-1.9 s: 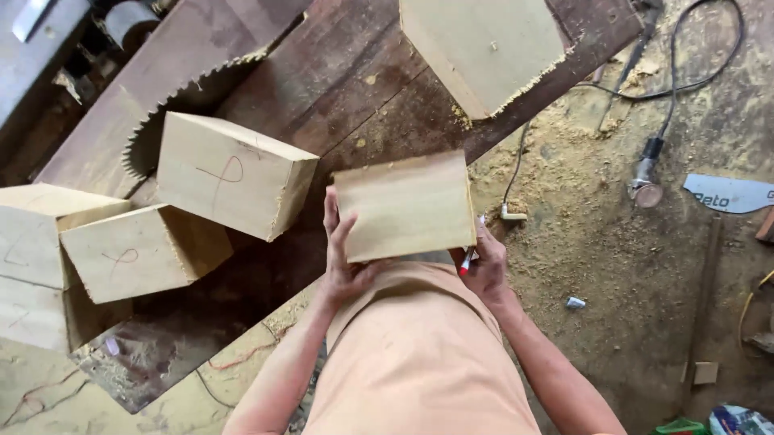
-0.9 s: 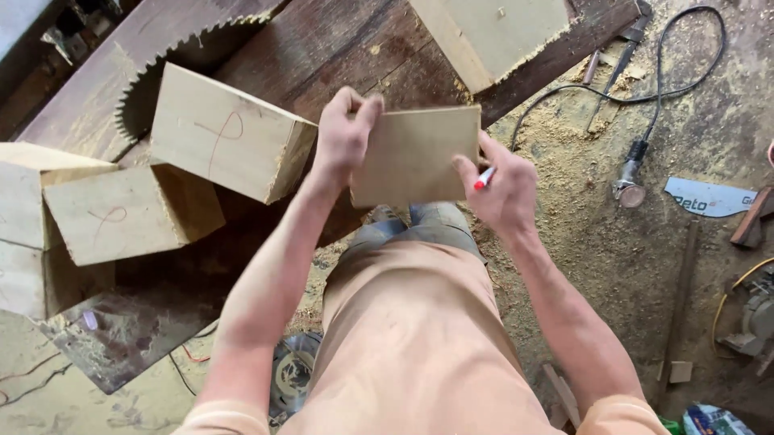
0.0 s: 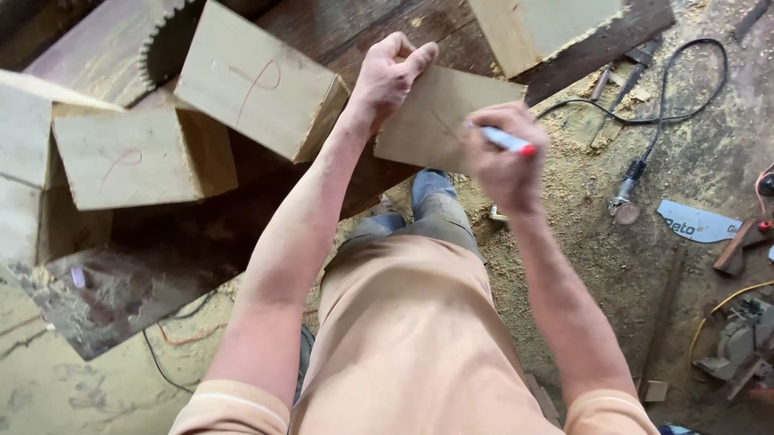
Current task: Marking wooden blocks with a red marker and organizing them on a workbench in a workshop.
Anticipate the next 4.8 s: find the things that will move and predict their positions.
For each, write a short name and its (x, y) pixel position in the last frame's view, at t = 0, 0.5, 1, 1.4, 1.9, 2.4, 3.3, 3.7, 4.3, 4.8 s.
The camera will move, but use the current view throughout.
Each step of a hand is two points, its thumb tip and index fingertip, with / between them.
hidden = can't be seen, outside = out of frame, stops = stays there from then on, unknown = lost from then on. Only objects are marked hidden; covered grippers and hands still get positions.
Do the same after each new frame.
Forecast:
wooden block with red loop marks: (445, 118) (442, 120) (436, 112) (437, 110) (436, 102) outside outside stops
cracked wooden block with red loop marks: (544, 30) (544, 30) (544, 30) (544, 30) (544, 30) (544, 30) (549, 18) outside outside (538, 31)
white marker with a red end: (503, 139) (536, 166) (515, 119) (505, 131) (593, 136) (625, 24) outside outside outside (647, 63)
left hand: (434, 46)/(405, 67) (391, 57)/(396, 70) (418, 26)/(421, 40) (413, 30)/(416, 38) (502, 164)/(502, 99) (420, 31)/outside outside outside outside (531, 50)/(524, 26)
right hand: (473, 129)/(465, 129) (531, 136)/(527, 116) (501, 101)/(487, 83) (481, 110)/(467, 113) (590, 94)/(585, 78) outside outside outside outside (627, 25)/(616, 11)

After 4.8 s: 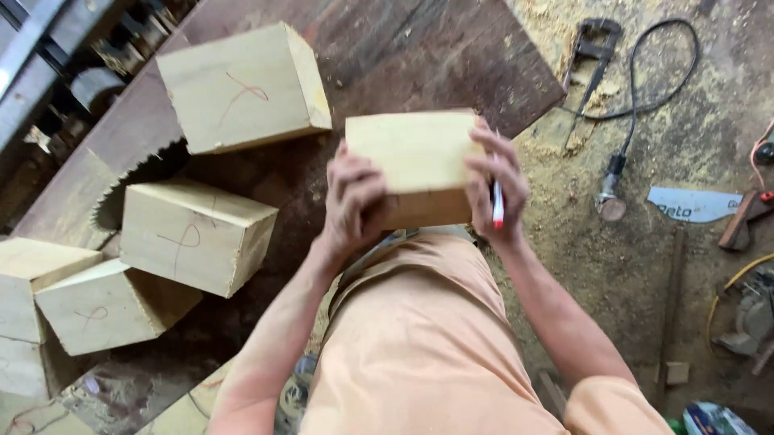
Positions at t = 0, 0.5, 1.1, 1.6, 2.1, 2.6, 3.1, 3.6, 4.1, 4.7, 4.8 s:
cracked wooden block with red loop marks: (412, 166) (409, 193) (405, 196) (405, 199) (439, 157) (435, 152) (434, 154) (428, 148) (430, 124) (428, 143) (428, 143)
white marker with a red end: (497, 203) (507, 236) (463, 203) (503, 198) (545, 104) (480, 193) (569, 228) (510, 134) (510, 161) (476, 168) (475, 170)
left hand: (399, 197)/(385, 183) (395, 233)/(385, 210) (392, 232)/(369, 203) (380, 246)/(339, 175) (435, 127)/(431, 83) (385, 105)/(385, 75) (375, 102)/(373, 71) (394, 146)/(366, 116) (368, 136)/(356, 111) (361, 240)/(359, 222) (356, 245)/(354, 227)
right hand: (471, 174)/(466, 155) (497, 223)/(495, 188) (434, 189)/(429, 189) (488, 186)/(484, 155) (542, 82)/(530, 72) (449, 173)/(444, 167) (536, 189)/(527, 178) (487, 108)/(491, 85) (485, 143)/(496, 121) (450, 163)/(448, 163) (445, 165)/(443, 164)

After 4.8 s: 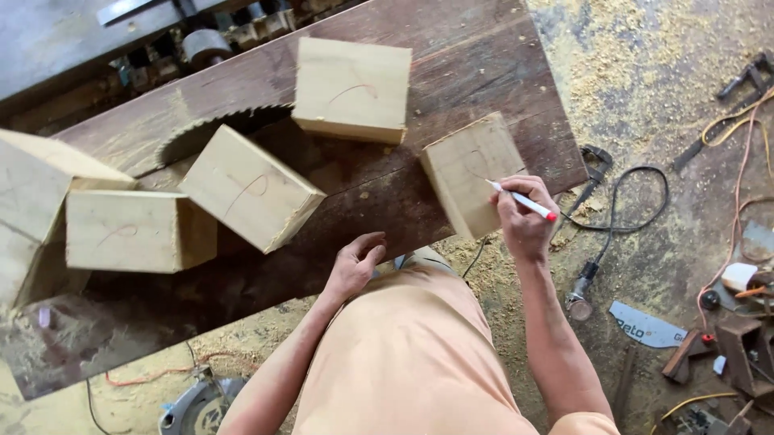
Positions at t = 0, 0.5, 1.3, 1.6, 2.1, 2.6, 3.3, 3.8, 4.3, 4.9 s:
white marker with a red end: (525, 202) (557, 247) (391, 286) (362, 288) (247, 317) (191, 302) (218, 315) (235, 328) (239, 369) outside
small translucent marker cap: (45, 317) (45, 317) (45, 317) (45, 317) (59, 333) (84, 360) (165, 359) (204, 355) (190, 400) (62, 413)
left hand: (383, 248)/(384, 233) (370, 265)/(373, 252) (383, 337)/(375, 314) (252, 331)/(254, 320) (65, 311)/(56, 309) (106, 355)/(95, 348) (185, 355)/(183, 342) (222, 354)/(220, 340) (196, 401)/(202, 390) outside
right hand: (500, 192)/(500, 190) (533, 229)/(521, 223) (376, 281)/(362, 267) (359, 303)/(345, 265) (237, 321)/(232, 311) (185, 316)/(189, 311) (215, 329)/(228, 317) (232, 314)/(239, 339) (244, 371)/(250, 363) outside

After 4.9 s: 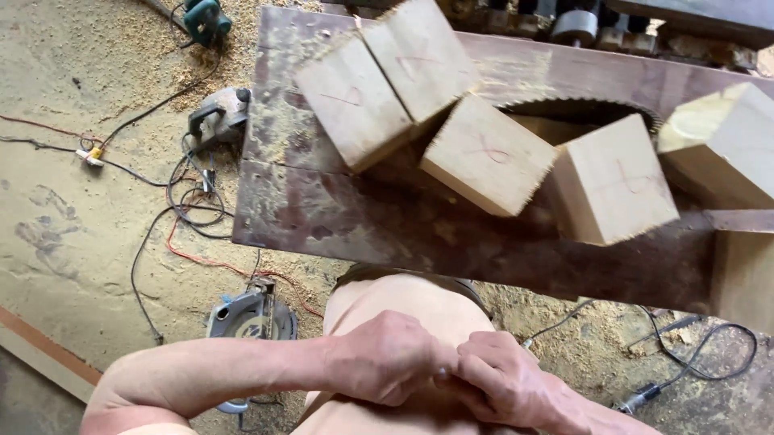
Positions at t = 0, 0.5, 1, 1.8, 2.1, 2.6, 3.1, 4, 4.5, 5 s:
smaller wooden block with a red loop mark: (487, 156) (487, 156) (496, 156) (516, 222) (519, 225) (519, 225) (519, 225) (539, 233) (513, 225) (513, 216)
white marker with a red end: (445, 372) (367, 263) (298, 97) (300, 86) (306, 59) hidden hidden hidden hidden hidden
small translucent marker cap: (463, 299) (340, 247) hidden hidden hidden hidden hidden hidden hidden hidden
left hand: (429, 369)/(443, 377) (348, 246)/(362, 244) (299, 117)/(295, 105) (296, 107)/(287, 93) (306, 56)/(308, 41) (357, 71)/(340, 37) (400, 128)/(396, 120) (544, 217)/(537, 195) (499, 200)/(495, 178) (532, 186)/(528, 167)
right hand: (444, 377)/(454, 373) (359, 266)/(371, 259) (443, 130)/(489, 86) (462, 235)/(478, 183) (443, 159)/(459, 128) (401, 176)/(410, 152) (632, 264)/(634, 255) outside (679, 223)/(706, 205) (621, 233)/(630, 224)

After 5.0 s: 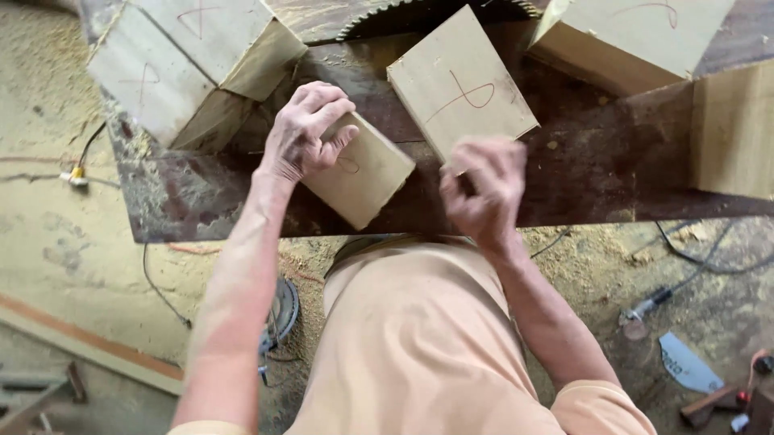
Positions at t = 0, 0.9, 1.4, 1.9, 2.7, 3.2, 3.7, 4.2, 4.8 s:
wooden block with red loop marks: (629, 39) (629, 39) (606, 53) (624, 177) (597, 210) (558, 194) (550, 208) (530, 208) (549, 209)
left hand: (359, 129)/(351, 108) (343, 110)/(336, 85) (340, 108)/(328, 88) (336, 107)/(329, 91) (349, 115)/(337, 95) (563, 231)/(547, 204) (539, 220)/(522, 220) (492, 228)/(491, 226) (510, 254)/(505, 222)
right hand: (447, 164)/(450, 152) (491, 114)/(572, 37) (597, 88)/outside (601, 187)/(691, 141) (696, 226)/(669, 223) (618, 239)/(600, 236) (583, 272)/(608, 252) (550, 283)/(592, 253) (558, 283)/(597, 254)

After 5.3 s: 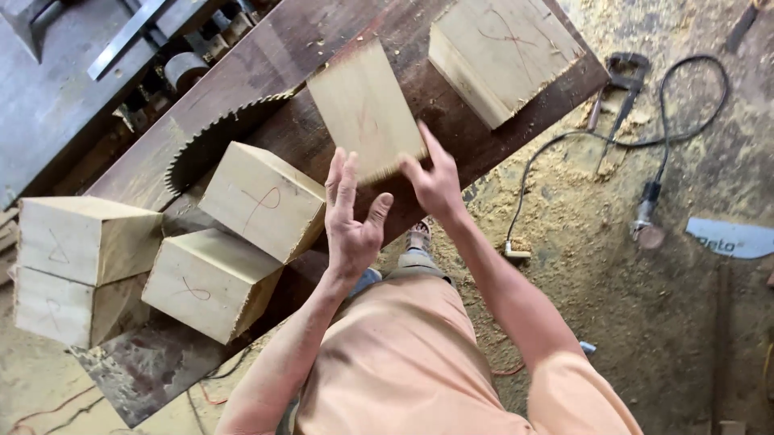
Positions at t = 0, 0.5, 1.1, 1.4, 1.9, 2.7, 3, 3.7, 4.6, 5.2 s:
wooden block with red loop marks: (365, 111) (342, 64) stops
cracked wooden block with red loop marks: (505, 58) (492, 60) (439, 221) (422, 211) (386, 226) (391, 217) (394, 198) (442, 186) (458, 185) (441, 192)
left hand: (387, 197)/(353, 159) (395, 267)/(391, 237) (427, 250)/(409, 208) (393, 243)/(398, 227) (350, 245)/(370, 261) (380, 254)/(379, 257) (386, 213)/(345, 178) (433, 146)/(419, 127) (399, 159)/(409, 151) (410, 142)/(404, 156)
right hand: (398, 160)/(415, 124) (459, 72)/outside (490, 214)/(467, 210) (456, 235)/(476, 209) (441, 254)/(451, 222) (420, 265)/(436, 215) (452, 221)/(448, 194) (514, 188)/(466, 177) (530, 206)/(481, 182) (491, 226)/(468, 239)

